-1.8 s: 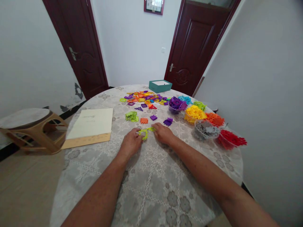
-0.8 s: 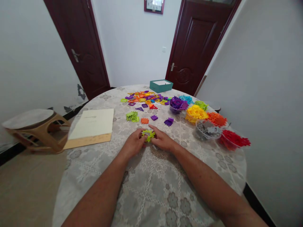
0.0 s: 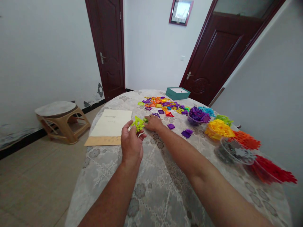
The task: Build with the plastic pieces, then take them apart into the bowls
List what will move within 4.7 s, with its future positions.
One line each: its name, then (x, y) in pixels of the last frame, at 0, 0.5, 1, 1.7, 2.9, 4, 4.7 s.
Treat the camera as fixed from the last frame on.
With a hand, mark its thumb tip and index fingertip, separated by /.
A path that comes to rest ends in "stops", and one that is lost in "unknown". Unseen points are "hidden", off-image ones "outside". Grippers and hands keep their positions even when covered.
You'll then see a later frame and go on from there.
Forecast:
bunch of lime green plastic pieces: (138, 124) (147, 126) (159, 133) (161, 135) (163, 138) (174, 149) (170, 144)
lime green perforated square piece: hidden hidden (175, 150) (175, 150) (175, 150) (176, 150) (171, 145)
lime green toothed square piece: hidden hidden (191, 141) (200, 140) (202, 149) (202, 149) (197, 147)
left hand: (136, 126)/(133, 120) (146, 127)/(142, 121) (157, 133)/(156, 128) (160, 134)/(160, 131) (163, 143)/(158, 128) (178, 154)/(175, 140) (174, 149)/(169, 137)
right hand: (144, 123)/(146, 116) (165, 142)/(162, 134) (193, 138)/(189, 134) (198, 143)/(195, 134) (179, 157)/(176, 148) (180, 147)/(179, 154) (199, 151)/(198, 147)

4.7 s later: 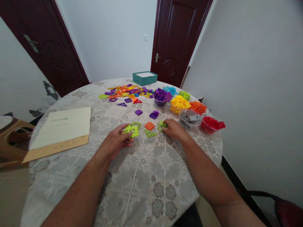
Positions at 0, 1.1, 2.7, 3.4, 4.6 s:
bunch of lime green plastic pieces: (131, 131) (135, 131) hidden (186, 95) hidden
lime green toothed square piece: (162, 125) (135, 130) hidden hidden hidden
left hand: (133, 134)/(131, 125) (137, 132)/(136, 128) (131, 135)/(130, 132) (134, 137)/(133, 134) (138, 138)/(139, 133)
right hand: (164, 128)/(163, 125) (136, 135)/(137, 132) unknown

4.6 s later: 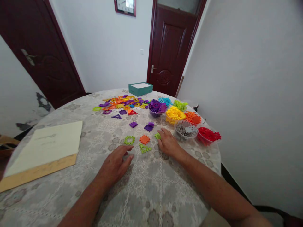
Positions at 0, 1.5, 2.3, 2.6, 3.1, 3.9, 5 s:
lime green triangle piece: (144, 149) (142, 147) (136, 148) (135, 150) (122, 149) hidden hidden
lime green solid square piece: (158, 136) (122, 145) (129, 149) (129, 152) (122, 149) (117, 146) (117, 145)
left hand: (132, 156)/(134, 149) (122, 148)/(122, 139) (127, 152)/(129, 143) (129, 153)/(130, 145) (124, 153)/(124, 142) (116, 151)/(115, 139) (116, 149)/(115, 139)
right hand: (159, 141)/(156, 132) (142, 154)/(141, 143) (139, 153)/(137, 143) (139, 154)/(135, 146) (146, 146)/(141, 137) (144, 148)/(143, 134) (146, 144)/(145, 131)

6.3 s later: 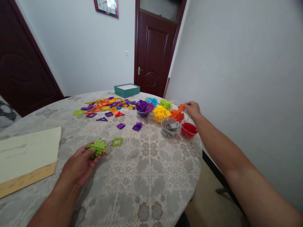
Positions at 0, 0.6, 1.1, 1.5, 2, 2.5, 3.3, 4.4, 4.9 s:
lime green square frame piece: (117, 141) (117, 141) (117, 141) (117, 141) (117, 141) (115, 144) (109, 150) (111, 153) (115, 151)
lime green solid square piece: (98, 148) (98, 148) (98, 148) (98, 148) (99, 148) (94, 149) (106, 151) hidden hidden
orange square piece: (181, 108) (179, 109) (176, 113) hidden hidden hidden hidden hidden hidden
left hand: (97, 151)/(97, 144) (97, 151)/(97, 144) (97, 151)/(97, 144) (98, 151)/(98, 143) (98, 150)/(97, 144) (94, 153)/(91, 144) (106, 154)/(107, 143) (114, 151)/(111, 142) (115, 149)/(115, 146)
right hand: (184, 105)/(184, 105) (181, 108)/(181, 108) (179, 108)/(179, 108) (183, 110)/(180, 109) (146, 140)/(140, 135) (117, 149)/(117, 141) (115, 145)/(117, 149) (111, 150)/(111, 146) (114, 149)/(112, 145)

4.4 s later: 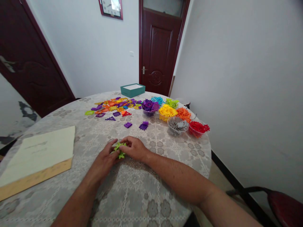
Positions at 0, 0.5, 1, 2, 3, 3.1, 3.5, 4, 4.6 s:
lime green square frame piece: (120, 150) (124, 148) (123, 146) (121, 149) (122, 146) (121, 147) (125, 147) (141, 139) (178, 111)
left hand: (123, 148)/(120, 140) (123, 147)/(123, 144) (126, 153)/(124, 143) (126, 154)/(123, 143) (127, 151)/(120, 138) (127, 151)/(121, 138) (128, 152)/(125, 140) (129, 153)/(126, 141) (125, 152)/(126, 147)
right hand: (120, 148)/(120, 143) (122, 147)/(120, 143) (123, 146)/(122, 142) (123, 145)/(121, 139) (121, 145)/(121, 142) (122, 145)/(122, 141) (125, 145)/(126, 141) (142, 137)/(143, 134) (178, 109)/(177, 108)

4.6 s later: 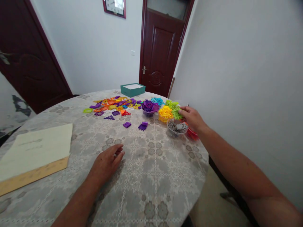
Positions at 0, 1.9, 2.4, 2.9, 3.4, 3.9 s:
lime green square frame piece: (178, 113) (172, 104) hidden hidden hidden hidden
right hand: (178, 111)/(177, 110) (175, 102)/(175, 103) (176, 100)/(176, 101) (156, 119)/(152, 114) (144, 128)/(144, 121) (144, 134)/(141, 132)

